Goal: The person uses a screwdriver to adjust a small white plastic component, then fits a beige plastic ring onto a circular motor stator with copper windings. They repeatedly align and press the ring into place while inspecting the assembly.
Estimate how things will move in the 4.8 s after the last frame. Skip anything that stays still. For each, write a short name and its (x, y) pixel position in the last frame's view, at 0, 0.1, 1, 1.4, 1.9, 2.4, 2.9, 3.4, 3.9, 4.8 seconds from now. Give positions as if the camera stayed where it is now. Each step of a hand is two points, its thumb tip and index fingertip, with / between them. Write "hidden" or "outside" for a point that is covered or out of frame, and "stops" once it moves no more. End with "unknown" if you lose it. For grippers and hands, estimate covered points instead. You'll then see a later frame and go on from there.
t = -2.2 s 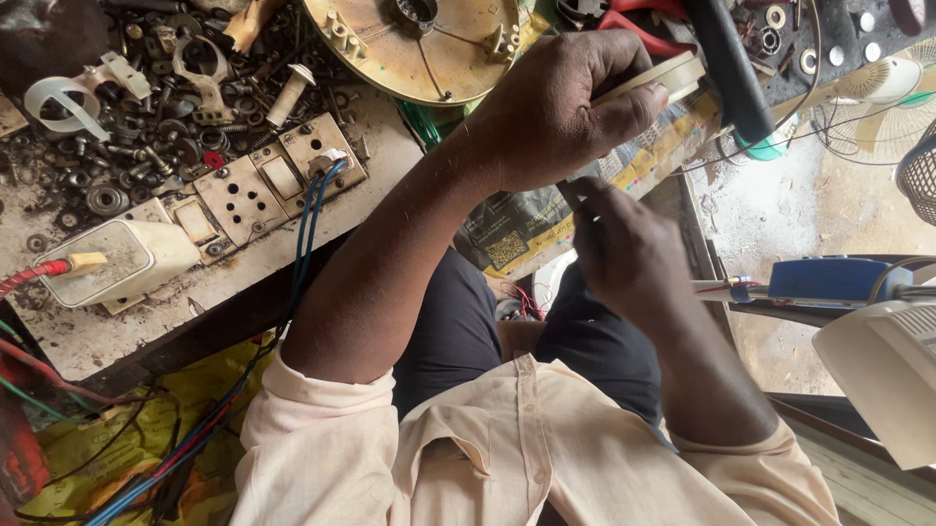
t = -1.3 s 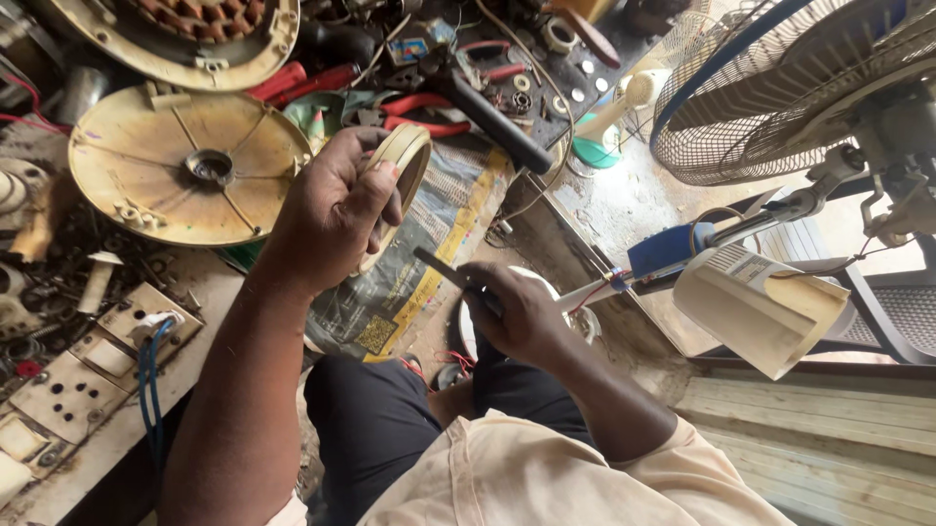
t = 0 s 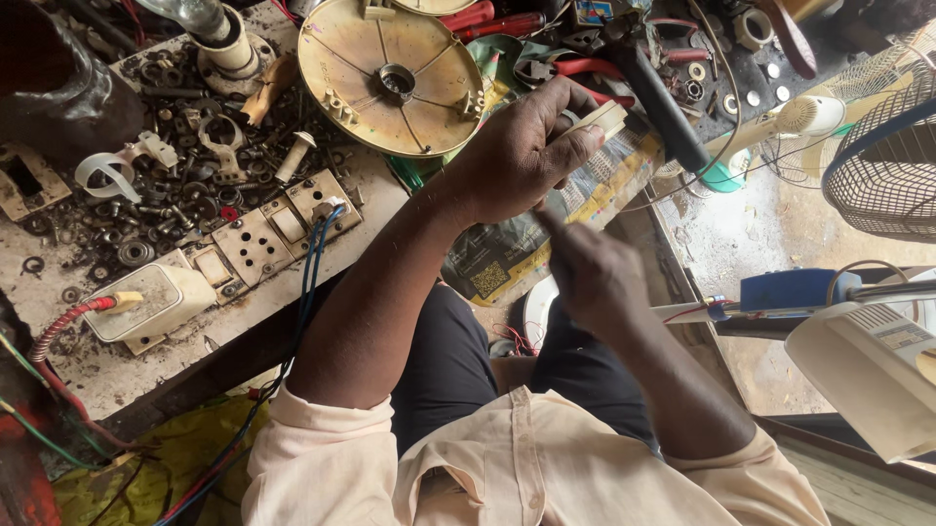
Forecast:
beige plastic ring: (588, 131) (588, 134) (591, 138) (593, 141) (574, 141) (597, 134) (595, 134) (594, 138) (555, 143) (588, 136)
flat metal file: (547, 219) (544, 220) (536, 232) (553, 223) (534, 229) (541, 222) (544, 220) (564, 204) (531, 222) (562, 202)
left hand: (599, 134)/(597, 123) (596, 137)/(596, 125) (598, 142)/(597, 122) (595, 150)/(592, 126) (603, 131)/(593, 142) (602, 115)/(593, 142) (600, 114)/(576, 159) (599, 116)/(581, 154) (600, 123)/(579, 145) (593, 136)/(594, 137)
right hand: (551, 252)/(538, 207) (555, 246)/(536, 209) (546, 263)/(531, 226) (554, 245)/(540, 209) (540, 258)/(525, 218) (550, 250)/(541, 210) (558, 250)/(542, 210) (576, 231)/(562, 196) (542, 262)/(528, 216) (561, 229)/(552, 192)

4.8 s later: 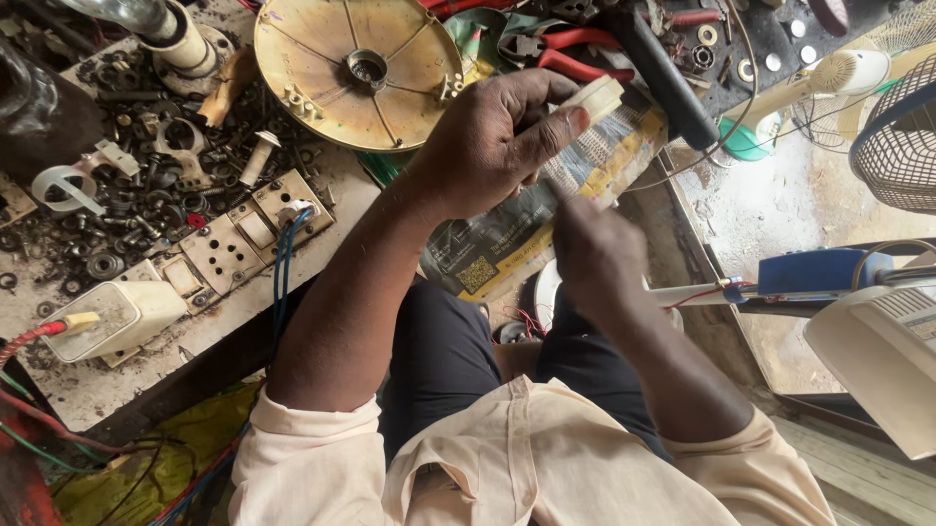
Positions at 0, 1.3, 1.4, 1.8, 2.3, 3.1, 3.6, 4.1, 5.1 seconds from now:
beige plastic ring: (578, 120) (530, 124) (530, 119) (520, 107) (513, 106) (520, 109) (542, 123) (530, 109) (518, 103)
flat metal file: (559, 187) (645, 36) (627, 10) (571, 39) stops
left hand: (582, 121)/(586, 119) (535, 61)/(536, 66) (535, 50)/(535, 58) (540, 41)/(519, 39) (534, 31)/(510, 38) (541, 68)/(504, 40) (571, 120)/(542, 84) (556, 83)/(534, 52) (515, 73)/(487, 37)
right hand: (558, 217)/(547, 177) (662, 62)/(699, 15) (632, 50)/(673, 1) (573, 90)/(568, 46) (526, 117)/(563, 43) (567, 101)/(564, 77) (546, 107)/(579, 62) (470, 229)/(490, 155) (555, 108)/(583, 70)

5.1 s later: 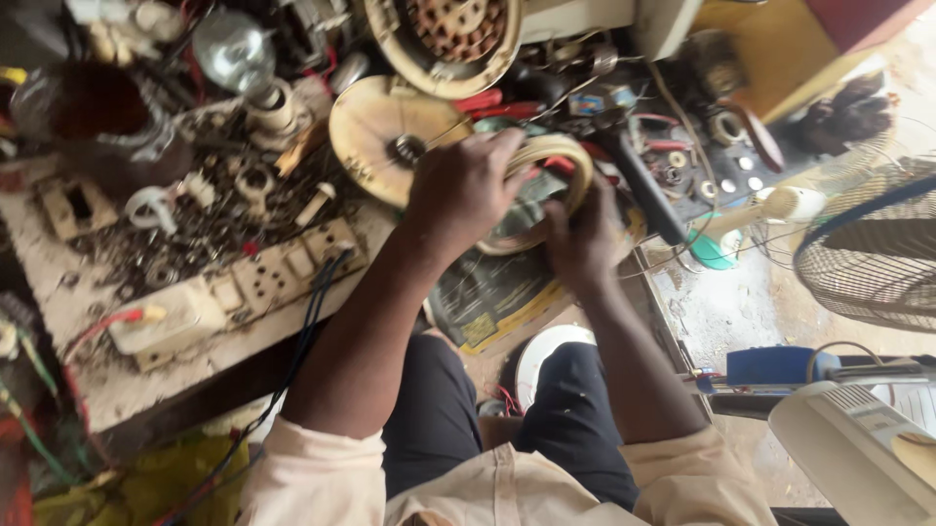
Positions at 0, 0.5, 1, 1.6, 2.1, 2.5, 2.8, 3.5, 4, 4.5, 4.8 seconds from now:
beige plastic ring: (529, 193) (526, 191) (525, 188) (556, 173) (569, 155) (560, 167) (558, 177) (533, 205) (546, 205) (518, 217) (519, 220)
left hand: (531, 171)/(512, 144) (512, 163)/(498, 125) (516, 167)/(503, 104) (543, 160)/(510, 93) (522, 167)/(512, 103) (502, 165)/(500, 131) (519, 168)/(501, 148) (540, 165)/(541, 173) (543, 170)/(540, 170) (561, 179)/(540, 168) (557, 184)/(537, 175)
right hand: (558, 201)/(581, 175) (553, 202)/(573, 180) (558, 196)/(571, 182) (590, 186)/(604, 161) (590, 191)/(608, 163) (571, 199)/(584, 182) (573, 199)/(585, 181) (527, 222)/(604, 168) (583, 170)/(634, 117) (551, 213)/(572, 185) (612, 195)/(613, 175)

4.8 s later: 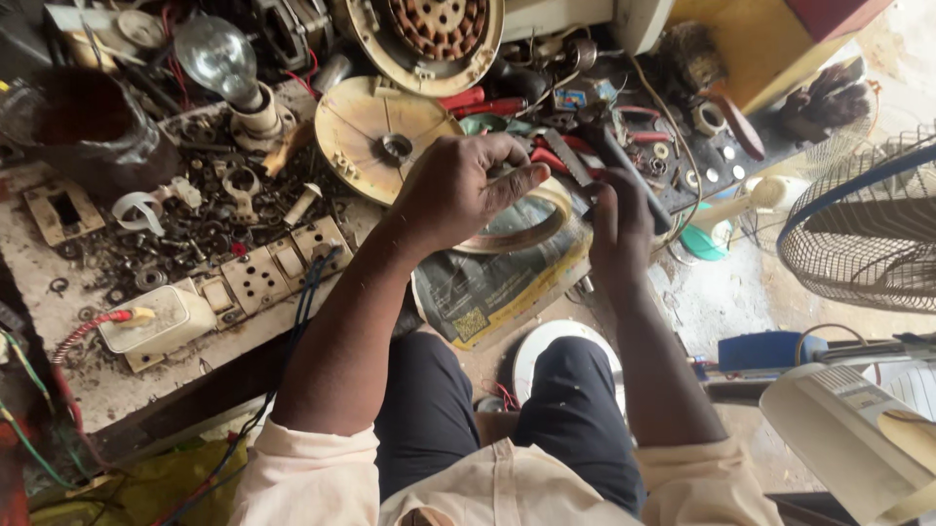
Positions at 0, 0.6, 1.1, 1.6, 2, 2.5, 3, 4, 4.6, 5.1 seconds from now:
beige plastic ring: (512, 212) (531, 201) (558, 220) (566, 209) (572, 206) stops
flat metal file: (573, 164) (649, 227) (560, 273) (536, 266) (547, 246) (545, 250) (537, 262) (528, 267) (551, 259) (524, 278)
left hand: (546, 175)/(528, 168) (547, 178)/(535, 171) (560, 199)/(561, 185) (565, 204)/(566, 188) (566, 203)/(569, 188) (570, 197)/(571, 182) (572, 205)/(575, 188) (570, 202)/(567, 182) (581, 203)/(578, 203) (576, 194)/(576, 189)
right hand: (602, 188)/(603, 168) (643, 252)/(633, 242) (577, 300)/(583, 276) (533, 288)/(531, 263) (541, 255)/(544, 242) (535, 263)/(543, 257) (529, 281)/(532, 277) (526, 282)/(523, 252) (546, 264)/(548, 253) (525, 298)/(523, 268)

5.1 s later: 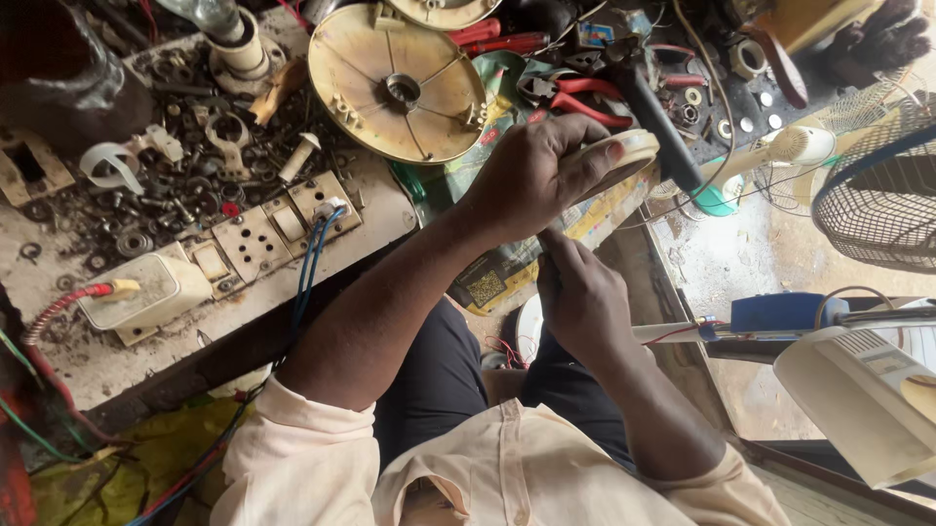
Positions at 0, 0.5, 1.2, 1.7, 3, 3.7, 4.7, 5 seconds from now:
beige plastic ring: (610, 164) (612, 164) (608, 169) (602, 171) (613, 164) (621, 179) (608, 164) (618, 154)
flat metal file: (546, 243) (554, 238) (565, 232) (552, 229) stops
left hand: (617, 151)/(613, 145) (619, 160)/(612, 159) (627, 171)/(611, 159) (623, 150)/(599, 159) (612, 154)/(618, 154) (619, 171)/(612, 161) (604, 149)/(617, 133) (600, 143)/(616, 134)
right hand: (545, 265)/(545, 232) (566, 229)/(569, 216) (559, 232)/(561, 211) (548, 250)/(547, 211) (553, 241)/(556, 217) (554, 242)/(560, 220) (550, 235)/(553, 215) (548, 247)/(552, 215)

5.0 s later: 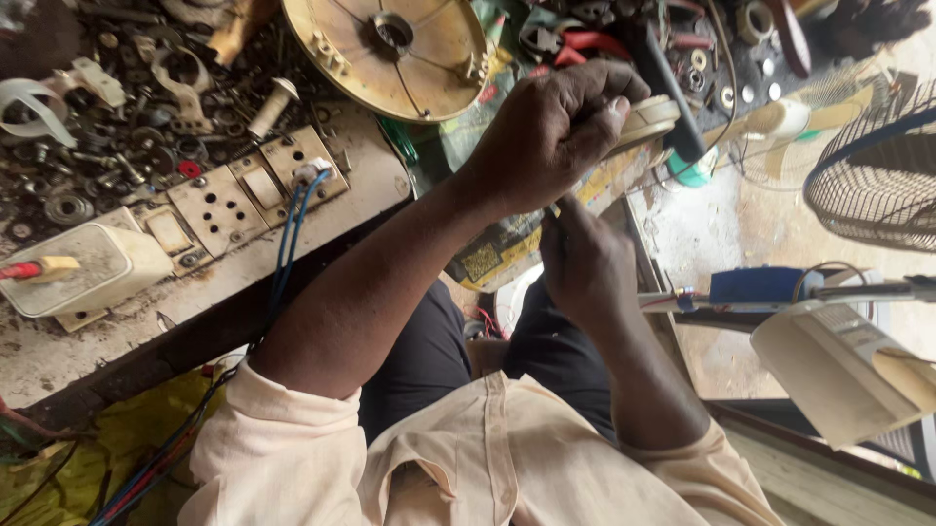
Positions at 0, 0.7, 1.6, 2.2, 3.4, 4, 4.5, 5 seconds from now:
beige plastic ring: (632, 126) (623, 125) (608, 130) (611, 133) (604, 137) (615, 130) (621, 131) (627, 131)
flat metal file: (556, 210) (546, 216) (536, 220) hidden (530, 222) (544, 223) (547, 211) (558, 204)
left hand: (615, 112)/(630, 103) (618, 119)/(624, 101) (633, 132)/(626, 96) (629, 131)/(628, 112) (618, 130)/(606, 112) (633, 151)/(631, 129) (619, 129)/(617, 128) (624, 131)/(625, 130)
right hand: (548, 224)/(554, 191) (540, 232)/(544, 194) (538, 241)/(536, 199) (549, 210)/(548, 192) (527, 235)/(526, 195) (539, 243)/(539, 201) (537, 239)/(544, 198) (548, 207)/(551, 197)

